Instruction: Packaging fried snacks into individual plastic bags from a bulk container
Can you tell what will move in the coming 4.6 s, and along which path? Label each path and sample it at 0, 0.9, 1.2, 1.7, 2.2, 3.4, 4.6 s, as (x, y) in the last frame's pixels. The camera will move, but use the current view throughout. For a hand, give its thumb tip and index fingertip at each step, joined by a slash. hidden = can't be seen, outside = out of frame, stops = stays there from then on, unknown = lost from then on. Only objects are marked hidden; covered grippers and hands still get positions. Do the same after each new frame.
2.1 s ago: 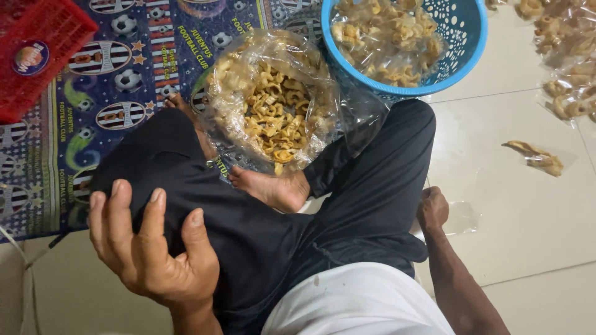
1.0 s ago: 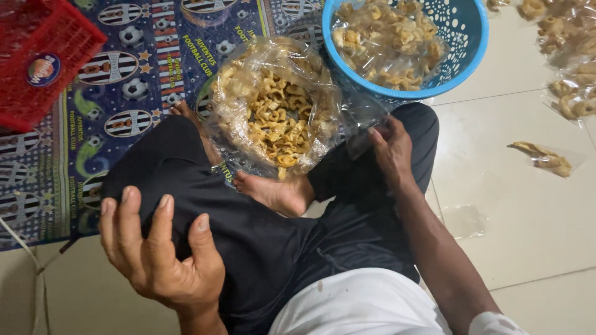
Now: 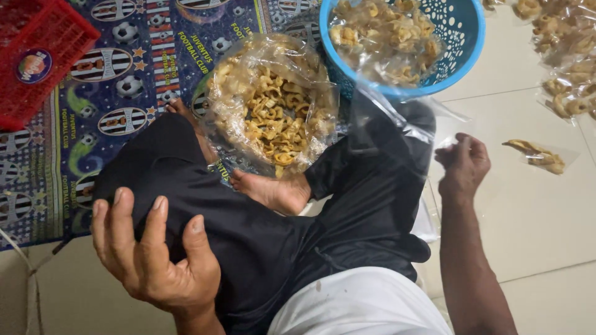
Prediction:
large empty clear plastic bag: (396, 126) (376, 148) stops
small clear plastic bag: hidden hidden hidden hidden (414, 135) (351, 206) (344, 205)
left hand: (193, 220)/(162, 204) (197, 221)/(165, 207) (198, 222)/(165, 207) (197, 220)/(163, 206) (260, 231)/(249, 218) (353, 210)/(344, 188) (332, 201)/(353, 192)
right hand: (464, 136)/(459, 137) (417, 174)/(422, 170) (419, 163)/(423, 161) (436, 165)/(439, 165) (447, 148)/(449, 153) (352, 190)/(357, 189) (348, 195)/(349, 178)

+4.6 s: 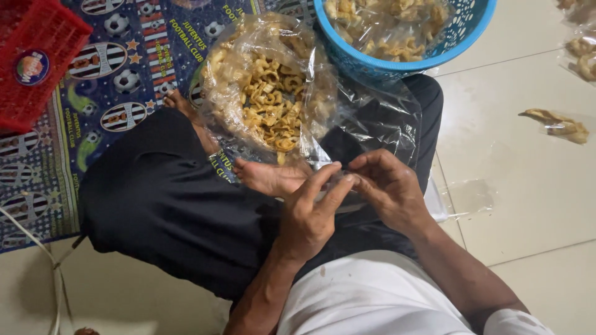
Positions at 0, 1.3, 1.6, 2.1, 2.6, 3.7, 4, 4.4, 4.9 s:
large empty clear plastic bag: (380, 121) (472, 145) (460, 146) stops
small clear plastic bag: (346, 191) (304, 177) (284, 170) (231, 119) (230, 120) (279, 191) (281, 205) (275, 183) (257, 129)
left hand: (334, 187)/(355, 177) (285, 179)/(298, 179) (261, 174)/(275, 170) (198, 125)/(218, 117) (213, 127)/(221, 120) (244, 171)/(275, 158) (272, 159)/(297, 139) (268, 153)/(274, 117) (251, 86)/(261, 77)
right hand: (351, 180)/(351, 162) (526, 157)/(524, 171) (510, 171)/(526, 170) unknown

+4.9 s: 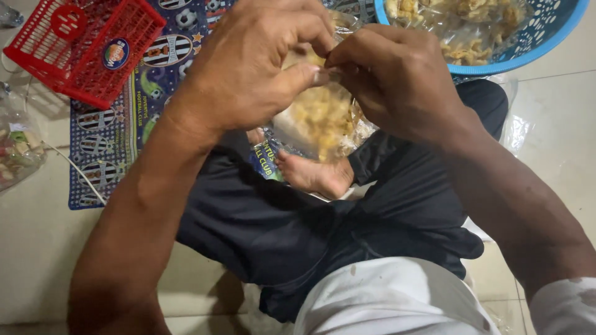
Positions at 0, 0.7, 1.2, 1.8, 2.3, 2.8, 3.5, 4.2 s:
small clear plastic bag: (315, 114) (306, 78) (278, 48) (300, 99) (307, 99) (319, 78) (330, 70) (333, 65)
round curled fried snack: hidden hidden hidden hidden (311, 84) (351, 36) (347, 47) (344, 47)
left hand: (315, 71)/(326, 62) (291, 47)/(305, 30) (257, 40)/(265, 42) (286, 95)/(292, 98) (292, 93)/(299, 98) (302, 81)/(309, 83) (320, 73)/(321, 78) (329, 55)/(328, 62)
right hand: (327, 66)/(335, 68) (324, 32)/(323, 34) (312, 78)/(310, 69) (327, 84)/(333, 84) (313, 90)/(312, 76) (366, 30)/(342, 32) (355, 42)/(345, 47) (351, 42)/(346, 41)

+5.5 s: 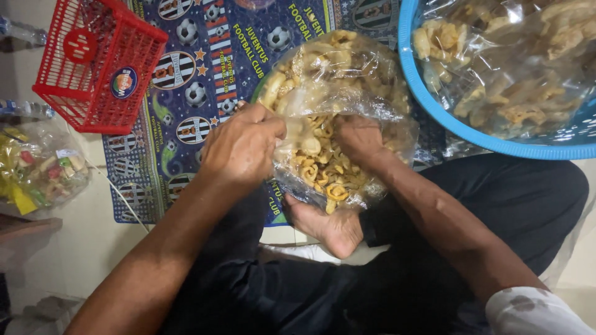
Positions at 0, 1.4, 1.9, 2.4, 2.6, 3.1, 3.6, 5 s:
small clear plastic bag: (296, 149) (299, 148) (305, 159) (300, 160) (298, 164) (306, 168) (298, 115) (300, 89)
broad pale fried snack: hidden (336, 117) (315, 140) (306, 127) (302, 127) (293, 126) (285, 126) (293, 100)
left hand: (275, 138)/(286, 142) (278, 145)/(293, 151) (294, 156)/(297, 159) (288, 141)/(302, 150) (303, 148)/(311, 146) (304, 139)/(310, 147) (256, 107)/(254, 91) (287, 107)/(282, 75)
right hand: (340, 135)/(340, 132) (339, 135)/(337, 101) (321, 152)/(326, 129) (300, 172)/(303, 145) (293, 181)/(297, 165) (294, 183)/(289, 172) (315, 142)/(315, 129) (342, 107)/(328, 95)

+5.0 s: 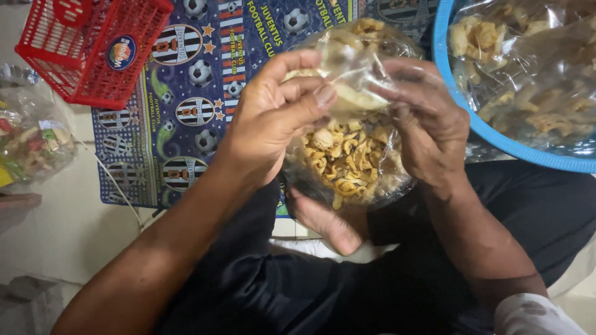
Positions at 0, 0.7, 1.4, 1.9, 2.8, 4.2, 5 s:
small clear plastic bag: (349, 79) (302, 64) (308, 72) (302, 77) (330, 99) (339, 116) (332, 128)
broad pale fried snack: (340, 91) (280, 84) (285, 89) (275, 91) (292, 109) (320, 134) (318, 142)
long golden fried snack strip: hidden hidden hidden hidden (397, 96) (354, 98) (332, 108)
left hand: (333, 98)/(326, 63) (261, 72)/(254, 68) (265, 78)/(262, 71) (258, 79)/(254, 74) (272, 97)/(272, 87) (319, 131)/(317, 80) (324, 114)/(334, 91)
right hand: (395, 104)/(382, 89) (342, 100)/(346, 106) (340, 119)/(341, 118) (343, 109)/(346, 114) (430, 103)/(443, 97) (396, 108)/(407, 106) (360, 158)/(358, 110)

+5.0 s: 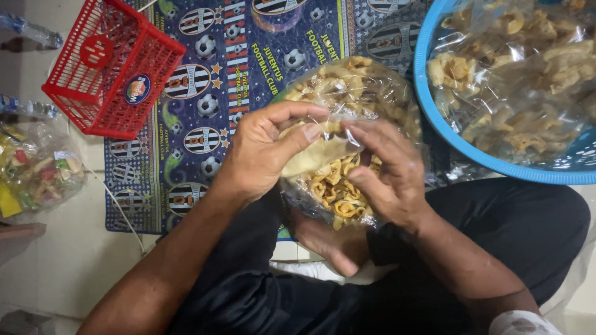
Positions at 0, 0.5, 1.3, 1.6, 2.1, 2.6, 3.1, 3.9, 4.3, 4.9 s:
small clear plastic bag: (326, 144) (337, 143) (337, 136) (314, 119) (311, 126) (303, 137) (320, 146) (326, 155) (328, 160) (327, 160)
broad pale fried snack: (315, 156) (332, 161) (316, 157) (297, 142) (293, 146) (290, 152) (299, 162) (301, 169) (304, 173) (307, 175)
long golden fried snack strip: (326, 127) (332, 131) (307, 135) (280, 120) (277, 125) (276, 133) (286, 144) (291, 150) (294, 154) (298, 157)
ring-shaped fried snack: hidden hidden hidden hidden hidden hidden (396, 118) (386, 147) (382, 155) (365, 162)
left hand: (319, 132)/(327, 113) (319, 150)/(321, 123) (314, 147)/(319, 125) (293, 135)/(291, 108) (289, 140)/(287, 111) (286, 147)/(286, 120) (294, 158)/(297, 129) (298, 165)/(304, 137) (302, 167)/(311, 140) (304, 170)/(313, 141)
right hand: (352, 168)/(348, 129) (372, 129)/(371, 116) (383, 130)/(387, 124) (374, 124)/(367, 121) (359, 146)/(353, 150) (348, 142)/(349, 138) (407, 137)/(404, 121) (392, 159)/(395, 132) (384, 174)/(384, 137) (381, 176)/(370, 145)

